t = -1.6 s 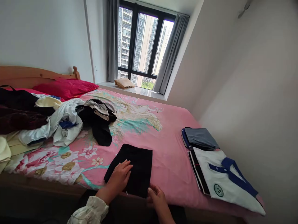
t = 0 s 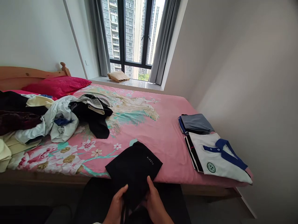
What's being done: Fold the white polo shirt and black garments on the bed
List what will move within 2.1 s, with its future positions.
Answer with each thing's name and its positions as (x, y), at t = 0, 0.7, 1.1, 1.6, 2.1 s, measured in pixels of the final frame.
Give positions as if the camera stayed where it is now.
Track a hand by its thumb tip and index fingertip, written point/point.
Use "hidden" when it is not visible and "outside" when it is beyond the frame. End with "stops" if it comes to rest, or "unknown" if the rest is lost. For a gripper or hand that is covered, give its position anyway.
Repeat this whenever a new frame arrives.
black shorts with white logo: (134, 171) (134, 171) (135, 172) (139, 171) (139, 174)
left hand: (130, 188)/(134, 191) (132, 202)/(128, 204) (126, 169)/(127, 159) (133, 146)/(134, 143) (142, 162)/(144, 151)
right hand: (150, 177)/(141, 179) (143, 186)/(142, 186) (146, 184)/(141, 184) (144, 181)/(142, 180) (141, 184)/(142, 179)

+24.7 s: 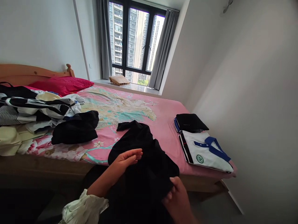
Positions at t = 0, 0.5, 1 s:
large black garment: (143, 161) (155, 171) (150, 159)
left hand: (139, 160)/(144, 153) (151, 212)/(154, 174) (165, 192)/(163, 187)
right hand: (168, 177)/(171, 191) (186, 181)/(184, 190) unknown

